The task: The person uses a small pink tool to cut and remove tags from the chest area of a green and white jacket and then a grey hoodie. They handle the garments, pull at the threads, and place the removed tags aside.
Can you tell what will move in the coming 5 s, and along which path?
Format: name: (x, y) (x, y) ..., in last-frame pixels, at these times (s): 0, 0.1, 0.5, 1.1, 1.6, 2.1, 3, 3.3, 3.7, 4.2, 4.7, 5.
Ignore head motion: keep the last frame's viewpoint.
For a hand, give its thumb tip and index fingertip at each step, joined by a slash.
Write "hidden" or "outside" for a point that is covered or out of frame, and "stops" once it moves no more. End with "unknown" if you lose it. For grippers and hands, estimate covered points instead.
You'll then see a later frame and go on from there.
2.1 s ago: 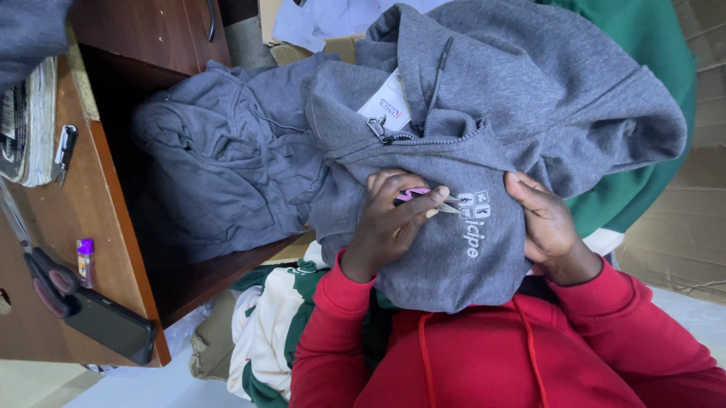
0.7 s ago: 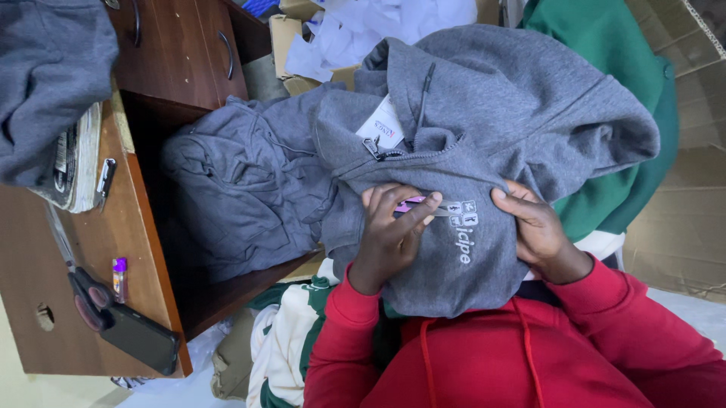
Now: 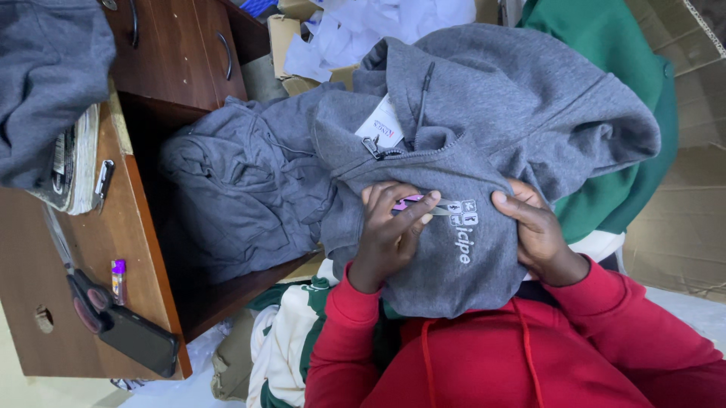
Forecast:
small pink thread snips: (417, 204) (417, 204) (419, 200) (421, 202) (421, 204) (428, 228) (427, 232) (432, 230) (427, 226) (427, 225) (426, 211) (429, 208)
grey zip hoodie with white logo: (471, 165) (470, 165) (471, 162) (471, 165) (471, 162) (470, 160) (458, 162) (456, 164) (456, 163) (460, 159) stops
left hand: (428, 221)/(440, 201) (428, 222)/(442, 204) (428, 212)/(441, 206) (430, 216)/(445, 205) (430, 215)/(446, 205) (451, 243)/(451, 222) (452, 250)/(452, 228) (449, 242)/(457, 228) (447, 238)/(447, 221) (450, 241)/(453, 217) (445, 233)/(454, 214) (447, 230)/(458, 214)
right hand: (496, 202)/(485, 192) (496, 202)/(486, 193) (500, 199)/(489, 195) (493, 203)/(480, 195) (494, 201)/(481, 195) (495, 198)/(488, 193) (495, 200)/(487, 193) (494, 202)/(486, 195) (493, 205)/(487, 195) (497, 209)/(500, 207) stops

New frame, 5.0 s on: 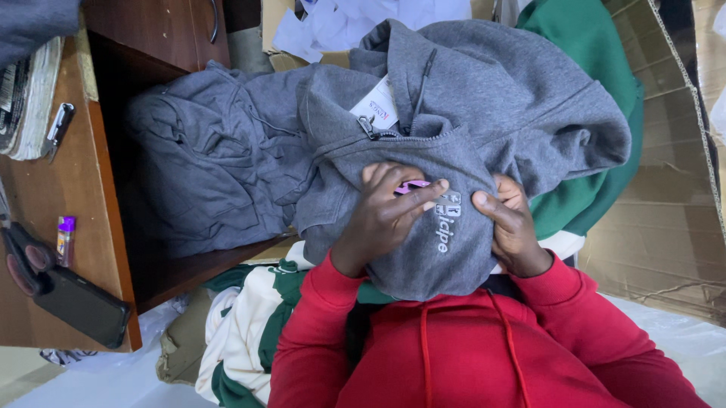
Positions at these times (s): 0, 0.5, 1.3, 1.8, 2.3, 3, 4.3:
small pink thread snips: (419, 187) (416, 185) (415, 183) (418, 184) (405, 216) (413, 218) (411, 208)
left hand: (434, 210)/(446, 195) (428, 207)/(443, 193) (430, 203)/(442, 195) (432, 201)/(446, 194) (417, 231)/(420, 208) (424, 232)/(434, 217) (418, 224)/(426, 205)
right hand: (477, 201)/(481, 203) (478, 203)/(484, 203) (477, 202)/(483, 206) (477, 201)/(484, 203) (495, 187)/(483, 186) (469, 196)/(463, 195) (469, 194)/(462, 192)

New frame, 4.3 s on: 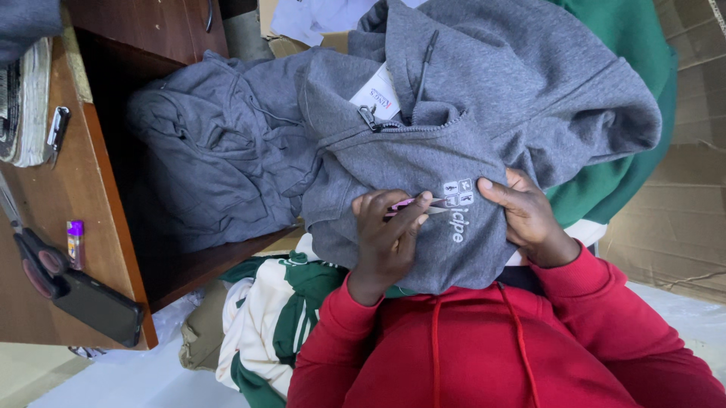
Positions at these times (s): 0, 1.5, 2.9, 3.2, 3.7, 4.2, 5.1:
small pink thread snips: (414, 205) (445, 240) (446, 229) (440, 225) (451, 234) (451, 231) (444, 219)
left hand: (423, 221)/(430, 202) (457, 245)/(445, 223) (454, 233)/(448, 221) (447, 231)/(440, 218) (463, 240)/(448, 217) (463, 238)/(451, 213) (449, 228)/(441, 213)
right hand: (477, 186)/(470, 184) (479, 202)/(482, 212) (481, 190)/(481, 198) (479, 184)/(477, 188) (488, 194)/(485, 195) (486, 193)/(488, 203) (493, 182)/(484, 182)

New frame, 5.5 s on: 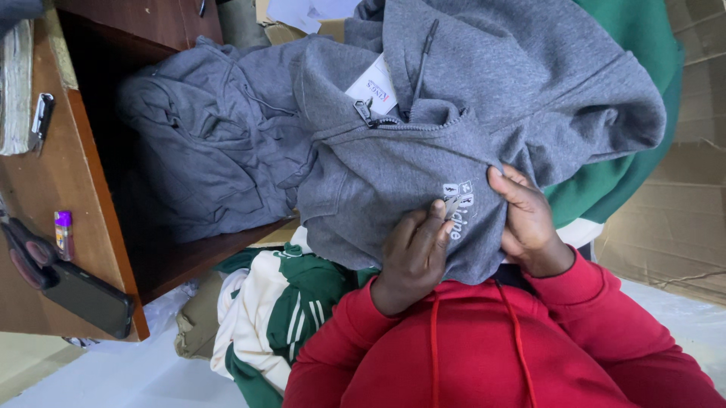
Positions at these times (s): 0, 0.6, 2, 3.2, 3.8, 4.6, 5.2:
small pink thread snips: (442, 220) (443, 210) (426, 208) (415, 213) (421, 192) (422, 188) (421, 186)
left hand: (448, 230)/(442, 211) (447, 222)/(442, 203) (429, 223)/(443, 208) (442, 232)/(441, 207) (440, 216)/(451, 200) (444, 210)/(451, 198) (439, 207)/(454, 196)
right hand: (487, 173)/(476, 170) (489, 174)/(479, 171) (493, 163)/(475, 168) (466, 213)/(474, 182) (475, 194)/(483, 179) stops

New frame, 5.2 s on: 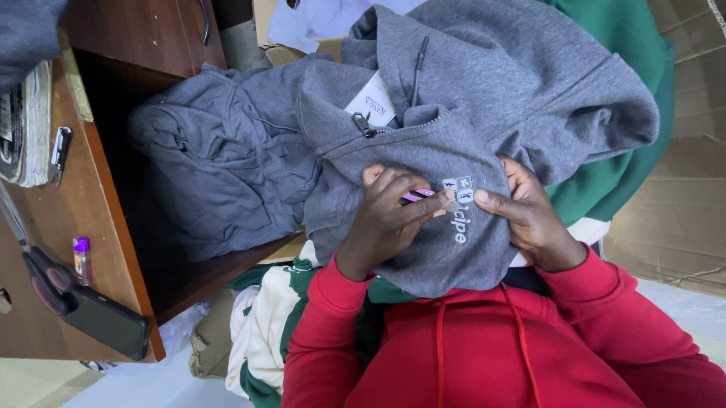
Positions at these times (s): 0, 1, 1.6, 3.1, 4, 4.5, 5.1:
small pink thread snips: (421, 196) (422, 197) (422, 239) (400, 247) (412, 232) stops
left hand: (439, 215)/(454, 205) (442, 218)/(453, 206) (445, 254)/(445, 231) (416, 252)/(412, 230) (435, 245)/(431, 222) (438, 243)/(436, 222) (433, 237)/(434, 221)
right hand: (475, 200)/(483, 184) (474, 200)/(481, 185) (475, 201)/(483, 186) (461, 262)/(480, 219) (461, 206)/(471, 197) stops

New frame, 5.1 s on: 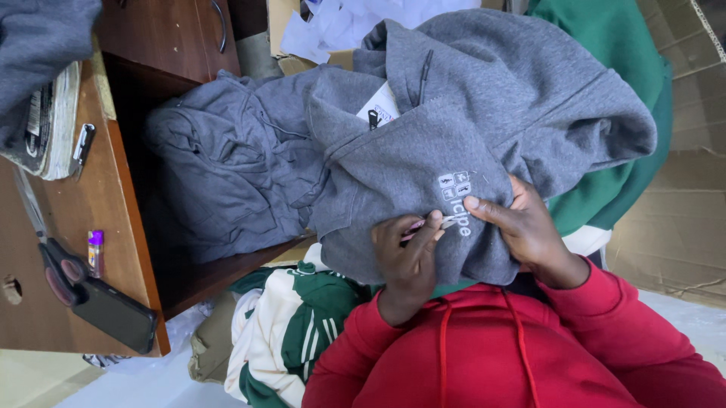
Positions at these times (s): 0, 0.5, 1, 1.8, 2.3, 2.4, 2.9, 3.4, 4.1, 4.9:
small pink thread snips: (421, 229) (424, 236) (427, 237) (431, 234) (434, 234) (439, 239) (449, 260) (451, 254) (455, 247) (447, 276)
left hand: (440, 236)/(441, 220) (444, 246)/(442, 225) (446, 250)/(447, 227) (445, 245)/(453, 232) (443, 244)/(442, 221) (453, 250)/(446, 225) (469, 267)/(453, 246) (466, 265)/(453, 245) (467, 257)/(458, 241) (488, 311)/(473, 267)
right hand: (464, 205)/(473, 199) (467, 204)/(475, 200) (466, 206)/(477, 203) (461, 206)/(471, 199) (472, 211)/(481, 209) (473, 216)/(482, 204) (481, 241)/(480, 215) (482, 243)/(482, 219) (476, 237)/(488, 222) (496, 202)/(486, 205)

